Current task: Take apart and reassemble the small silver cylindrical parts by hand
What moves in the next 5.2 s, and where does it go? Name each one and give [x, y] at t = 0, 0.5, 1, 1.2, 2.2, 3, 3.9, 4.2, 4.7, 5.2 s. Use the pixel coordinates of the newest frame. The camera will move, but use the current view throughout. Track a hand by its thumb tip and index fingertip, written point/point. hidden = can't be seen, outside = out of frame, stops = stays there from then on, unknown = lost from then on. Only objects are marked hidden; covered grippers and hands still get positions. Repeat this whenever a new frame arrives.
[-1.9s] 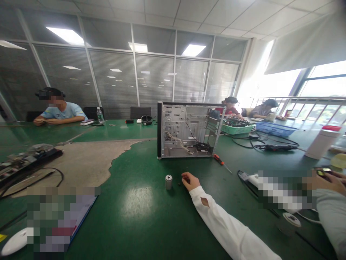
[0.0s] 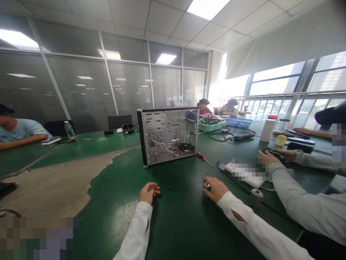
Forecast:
small silver metal cylinder: [207, 188] [233, 184] stops
small silver metal cylinder: [256, 198] [256, 198] [256, 198] [256, 198] hidden hidden [168, 194] [159, 188] [161, 187] [164, 187]
left hand: [154, 192]/[156, 185] [154, 192]/[156, 185] [153, 191]/[155, 185] [153, 191]/[155, 184] [153, 189]/[155, 184] [153, 189]/[155, 184] [153, 192]/[155, 185] [154, 192]/[154, 183] [161, 191]/[156, 178] [164, 191]/[160, 179]
right hand: [206, 189]/[204, 183] [196, 193]/[190, 179] [173, 196]/[170, 199] [198, 193]/[194, 195] [236, 177]/[235, 177] [245, 187]/[243, 177] [171, 201]/[165, 181] [163, 197]/[161, 176] [167, 197]/[163, 178] [168, 196]/[164, 178]

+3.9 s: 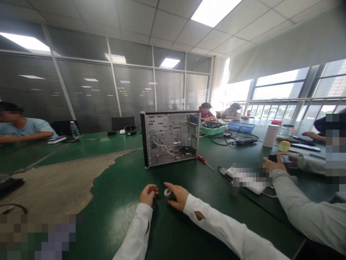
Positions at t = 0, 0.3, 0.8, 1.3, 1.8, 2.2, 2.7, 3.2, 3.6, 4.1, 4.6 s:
small silver metal cylinder: [168, 195] [160, 189] [162, 188] [165, 188] [162, 187] [161, 187] [164, 189] [167, 185] [166, 185] [164, 185] [161, 184]
left hand: [154, 193]/[155, 187] [155, 193]/[155, 185] [162, 193]/[157, 180] [165, 193]/[161, 180] [161, 187]/[155, 182] [159, 186]/[155, 183] [159, 185]/[158, 186] [160, 184]/[161, 188] [161, 184]/[164, 187] [158, 183]/[166, 188] [154, 182]/[166, 186]
right hand: [172, 203]/[166, 183] [163, 199]/[162, 177] [167, 199]/[164, 180] [169, 198]/[165, 180] [167, 200]/[164, 180] [167, 200]/[164, 182] [167, 195]/[163, 186] [167, 191]/[167, 183] [167, 192]/[167, 184] [168, 193]/[166, 181] [167, 195]/[165, 182]

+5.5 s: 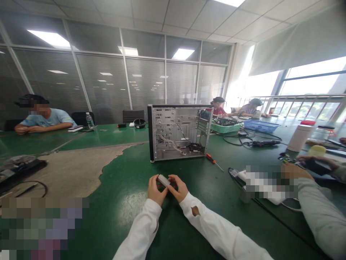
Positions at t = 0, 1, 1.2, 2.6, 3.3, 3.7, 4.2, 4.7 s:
left hand: [167, 187]/[160, 176] [168, 190]/[166, 182] [168, 190]/[167, 183] [169, 190]/[168, 183] [168, 190]/[169, 183] [168, 190]/[168, 183] [168, 191]/[167, 183] [162, 188]/[160, 179]
right hand: [170, 188]/[169, 177] [171, 187]/[168, 179] [171, 186]/[167, 180] [172, 186]/[170, 185] [172, 186]/[169, 184] [172, 186]/[170, 184] [174, 183]/[171, 182] [174, 186]/[173, 184]

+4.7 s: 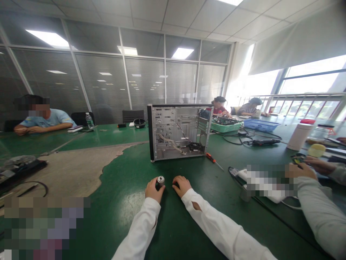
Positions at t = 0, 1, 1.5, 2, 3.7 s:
small silver metal cylinder: [160, 182] [161, 183] [162, 185] [163, 185] [272, 209]
left hand: [163, 187]/[160, 178] [155, 191]/[159, 179] [155, 190]/[159, 179] [156, 189]/[160, 179] [156, 184]/[157, 177]
right hand: [175, 185]/[174, 183] [179, 178]/[177, 175] [182, 181]/[178, 174] [183, 182]/[179, 173] [271, 205]/[281, 196]

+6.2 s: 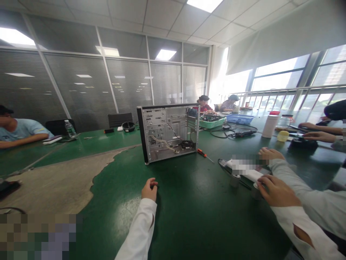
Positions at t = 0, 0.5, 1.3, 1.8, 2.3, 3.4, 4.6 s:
small silver metal cylinder: [234, 180] [235, 179] [176, 181] [162, 182] stops
left hand: [154, 186]/[155, 179] [153, 187]/[155, 180] [154, 187]/[154, 180] [158, 186]/[157, 176] [163, 186]/[158, 175] stops
right hand: [256, 183]/[256, 180] [235, 179]/[233, 173] [176, 183]/[174, 170] [166, 190]/[166, 171] [170, 191]/[164, 175] [170, 192]/[163, 177] [170, 192]/[163, 177]

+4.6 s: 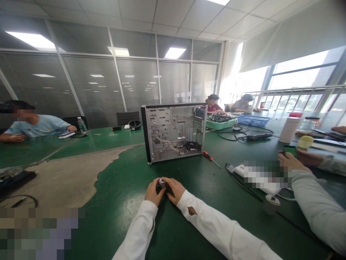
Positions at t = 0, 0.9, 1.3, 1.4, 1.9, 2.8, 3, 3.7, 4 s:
left hand: [163, 189]/[161, 180] [164, 190]/[162, 181] [164, 190]/[162, 181] [164, 190]/[162, 180] [165, 189]/[162, 179] [166, 185]/[166, 186] [167, 187]/[165, 184] stops
right hand: [171, 195]/[163, 179] [170, 195]/[165, 176] [170, 196]/[163, 179] [170, 196]/[163, 179] [167, 200]/[166, 178] [166, 202]/[167, 181] stops

